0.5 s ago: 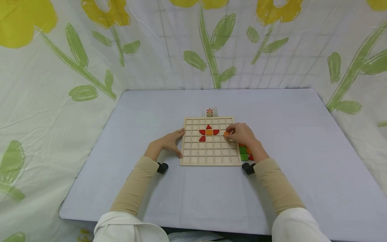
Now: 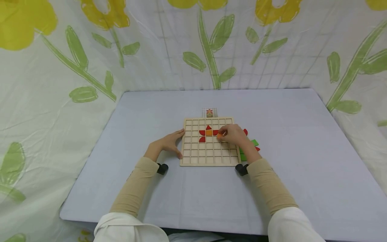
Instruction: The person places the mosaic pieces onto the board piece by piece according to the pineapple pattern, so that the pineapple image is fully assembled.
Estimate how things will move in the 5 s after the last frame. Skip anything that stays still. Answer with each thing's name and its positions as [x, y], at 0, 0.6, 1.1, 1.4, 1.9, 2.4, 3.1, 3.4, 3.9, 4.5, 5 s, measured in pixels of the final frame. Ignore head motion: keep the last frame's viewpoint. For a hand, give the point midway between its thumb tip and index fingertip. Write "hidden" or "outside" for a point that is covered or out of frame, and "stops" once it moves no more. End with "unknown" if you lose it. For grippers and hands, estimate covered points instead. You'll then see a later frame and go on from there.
orange round tile: [220, 136] [213, 139] [209, 139] stops
red quarter-circle tile: [246, 132] [246, 132] [246, 132] [246, 132] [246, 132] [246, 132] [245, 131] [244, 131] [244, 129] [234, 131] [224, 134]
right hand: [216, 136] [209, 138] [206, 139] [205, 139] [205, 138] [216, 133] [242, 131] [242, 132] [242, 130] [231, 131] [221, 134]

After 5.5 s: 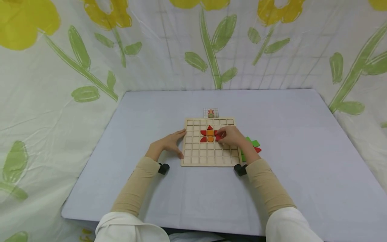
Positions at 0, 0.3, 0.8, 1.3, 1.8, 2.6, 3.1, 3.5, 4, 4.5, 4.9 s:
orange round tile: [243, 145] [243, 145] [243, 145] [243, 145] [243, 145] [242, 141] [237, 136] [229, 137] [220, 137] [211, 140] [207, 144]
right hand: [214, 138] [214, 138] [214, 137] [222, 134] [240, 140] [239, 141] [234, 136] [226, 136] [217, 138] [209, 141] [202, 143]

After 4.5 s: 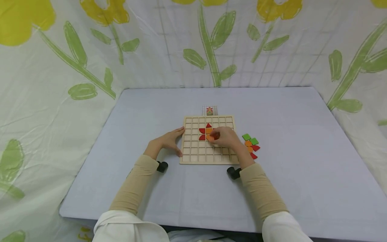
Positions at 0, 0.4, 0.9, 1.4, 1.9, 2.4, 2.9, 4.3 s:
orange round tile: [210, 138] [205, 142] [202, 143] stops
right hand: [208, 139] [201, 142] [198, 143] [198, 144] [199, 144] [211, 140] [233, 139] [243, 135]

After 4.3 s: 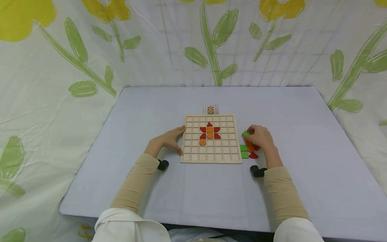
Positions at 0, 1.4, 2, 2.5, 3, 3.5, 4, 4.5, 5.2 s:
green square tile: [246, 134] [222, 136] [214, 140] [211, 142] stops
right hand: [244, 134] [219, 138] [211, 141] [207, 143] [207, 143] [213, 127] [213, 127] [221, 126] [244, 134]

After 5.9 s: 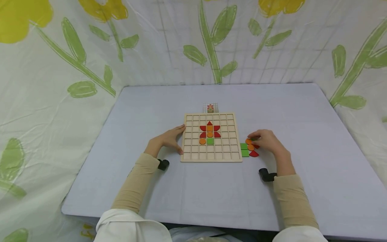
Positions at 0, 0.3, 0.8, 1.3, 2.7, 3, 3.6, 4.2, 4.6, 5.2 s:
orange round tile: [249, 141] [246, 139] [245, 137] [235, 135] [218, 140] stops
right hand: [248, 141] [245, 139] [242, 138] [232, 136] [214, 141] [215, 141] [217, 140] [247, 135] [252, 138] [250, 138]

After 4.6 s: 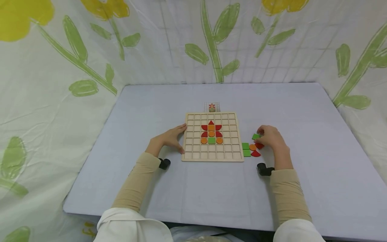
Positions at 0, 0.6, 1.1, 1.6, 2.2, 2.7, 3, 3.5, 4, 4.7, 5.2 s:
green square tile: [256, 136] [253, 136] [242, 136] [231, 138] [210, 145] [204, 147] stops
orange round tile: [253, 147] [253, 147] [253, 147] [253, 147] [253, 147] [253, 147] [253, 147] [253, 147] [253, 147] [253, 147] [248, 141]
right hand: [253, 138] [252, 138] [240, 137] [228, 140] [208, 147] [201, 148] [201, 148] [203, 148] [235, 138] [249, 147] [244, 141]

